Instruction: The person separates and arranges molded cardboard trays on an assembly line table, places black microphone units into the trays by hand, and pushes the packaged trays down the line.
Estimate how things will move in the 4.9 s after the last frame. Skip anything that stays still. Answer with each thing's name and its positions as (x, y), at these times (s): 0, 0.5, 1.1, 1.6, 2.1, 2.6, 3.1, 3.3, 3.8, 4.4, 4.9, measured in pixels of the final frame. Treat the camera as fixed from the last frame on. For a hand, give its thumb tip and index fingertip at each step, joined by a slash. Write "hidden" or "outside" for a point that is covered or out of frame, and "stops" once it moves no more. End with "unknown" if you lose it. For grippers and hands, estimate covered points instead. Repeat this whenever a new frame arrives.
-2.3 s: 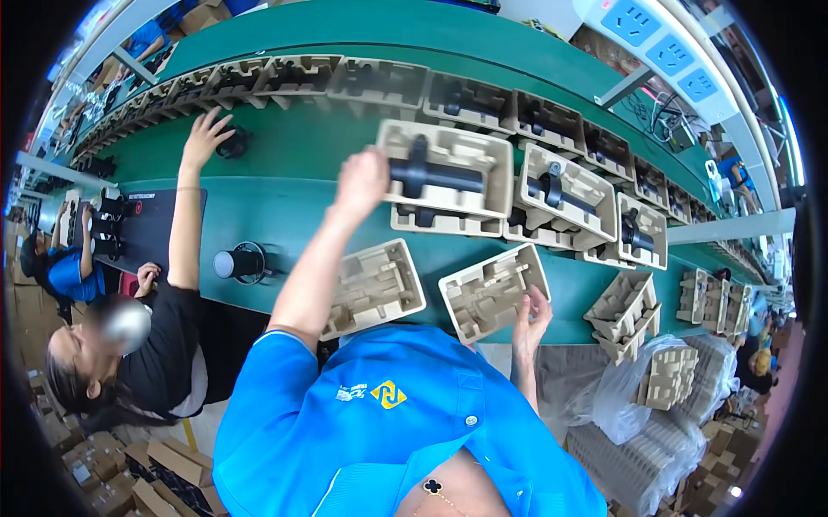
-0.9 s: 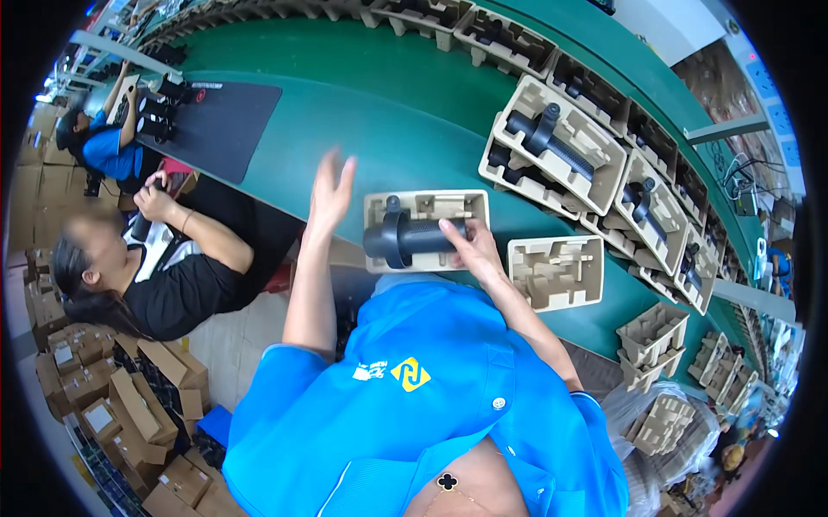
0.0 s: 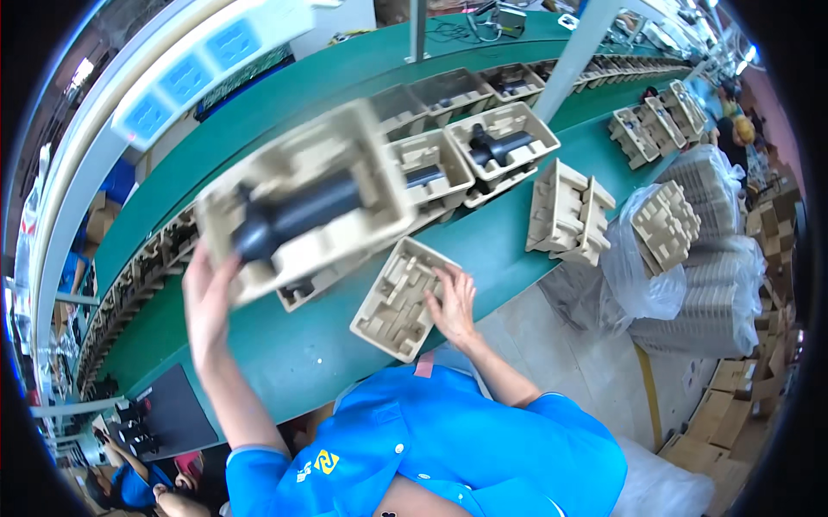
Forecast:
black microphone unit: (295, 217) (518, 122) (502, 118) stops
molded cardboard tray: (305, 200) (520, 116) (506, 115) stops
molded cardboard tray: (405, 299) (417, 306) (395, 308) (395, 308) (395, 308) (395, 308) (413, 298) (371, 321) (308, 368) (295, 368) (295, 368)
molded cardboard tray: (556, 207) (556, 207) (556, 207) (556, 207) (556, 207) (556, 207) (556, 207) (556, 207) (556, 207) (512, 218) (495, 232)
molded cardboard tray: (586, 220) (586, 220) (586, 220) (586, 220) (586, 220) (586, 220) (586, 220) (586, 220) (574, 227) (544, 277) (534, 304)
cardboard tray with microphone: (290, 240) (290, 240) (309, 248) (297, 257) stops
left hand: (233, 255)/(224, 224) (494, 124)/(458, 118) (271, 278)/(251, 261) (202, 246)/(182, 227) (201, 263)/(191, 254) (210, 255)/(203, 242) (269, 319)/(264, 317) (338, 341)/(315, 329) (290, 364)/(270, 347) (502, 261)/(490, 236) (505, 295)/(493, 288)
right hand: (429, 295)/(438, 269) (434, 296)/(437, 275) (379, 185)/(374, 157) (373, 197)/(377, 174) (364, 203)/(367, 182) (355, 206)/(359, 180) (455, 280)/(469, 263) (429, 311)/(441, 296) (580, 219)/(591, 218) (551, 287)/(556, 276) (549, 319)/(558, 303)

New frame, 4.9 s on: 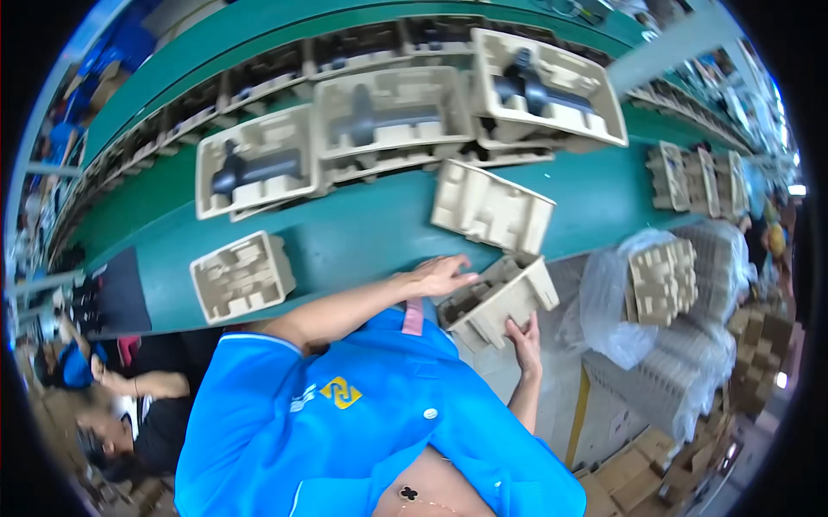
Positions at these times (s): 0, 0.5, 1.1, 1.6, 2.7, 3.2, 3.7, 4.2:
molded cardboard tray: (492, 209) (496, 224) (345, 252) (342, 251) (288, 260) stops
molded cardboard tray: (499, 301) (520, 317) (469, 230) (407, 233) stops
left hand: (473, 279)/(465, 265) (502, 221)/(511, 198) (360, 299)/(354, 259) (297, 269)/(276, 253) (275, 274)/(259, 252) (235, 326)/(223, 321) (311, 368)/(313, 369) (314, 349)/(310, 354)
right hand: (509, 322)/(525, 309) (526, 342)/(540, 330) (483, 257)/(493, 239) (556, 249)/(536, 240) (486, 233)/(505, 222) (424, 220)/(434, 197) (278, 348)/(261, 343) (339, 337)/(338, 329)

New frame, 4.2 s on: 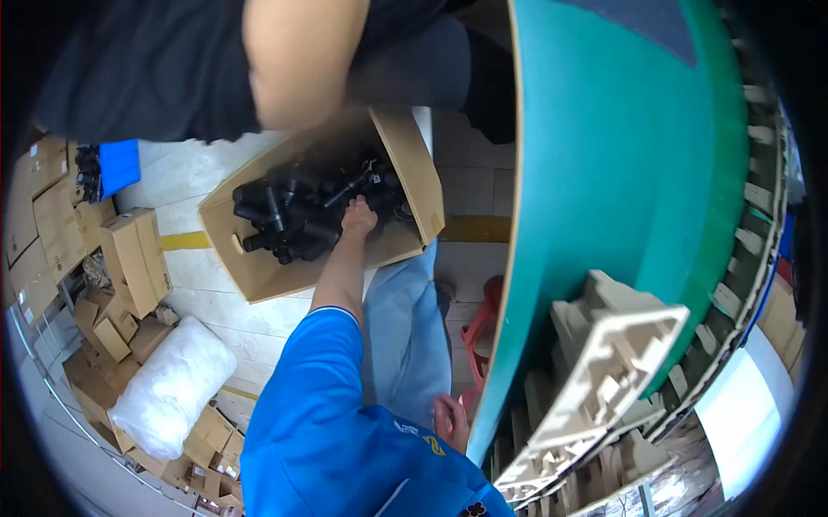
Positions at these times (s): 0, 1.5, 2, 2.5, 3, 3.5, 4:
black microphone unit: hidden outside (602, 437) (617, 330) (617, 312) (614, 357) (610, 365)
black microphone unit: hidden (534, 511) (541, 507) (533, 491) (548, 450) (555, 493) (551, 453)
left hand: (373, 213)/(362, 198) outside/(469, 505) (604, 463)/(601, 433) (634, 354)/(623, 332) (641, 344)/(626, 318) (618, 380)/(619, 317) (606, 265)/(611, 182)
right hand: (435, 408)/(441, 397) (472, 516)/(546, 486) (540, 505)/(550, 487) (534, 494)/(534, 471) (534, 473)/(519, 442) (537, 496)/(549, 484) (520, 454)/(535, 444)

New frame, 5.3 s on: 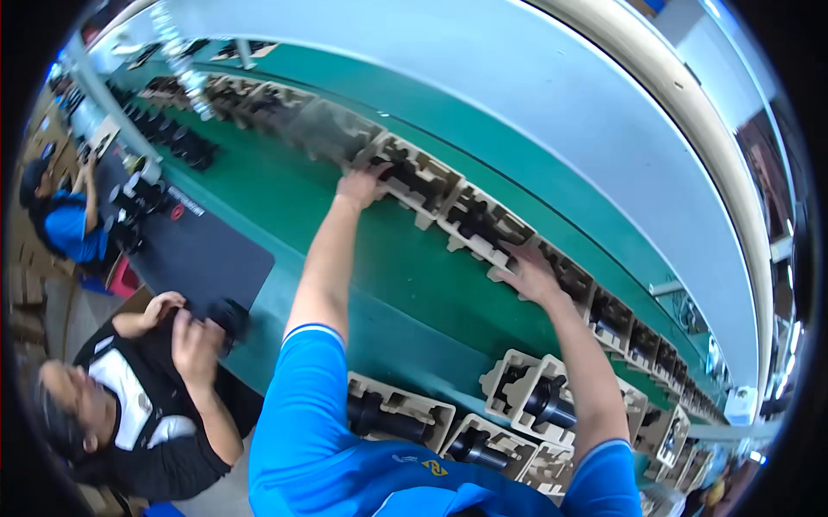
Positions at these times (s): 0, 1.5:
cardboard tray with microphone: (413, 178) (411, 200)
left hand: (384, 191)/(387, 162) (360, 185)/(352, 180)
right hand: (503, 275)/(506, 245) (489, 281)/(481, 254)

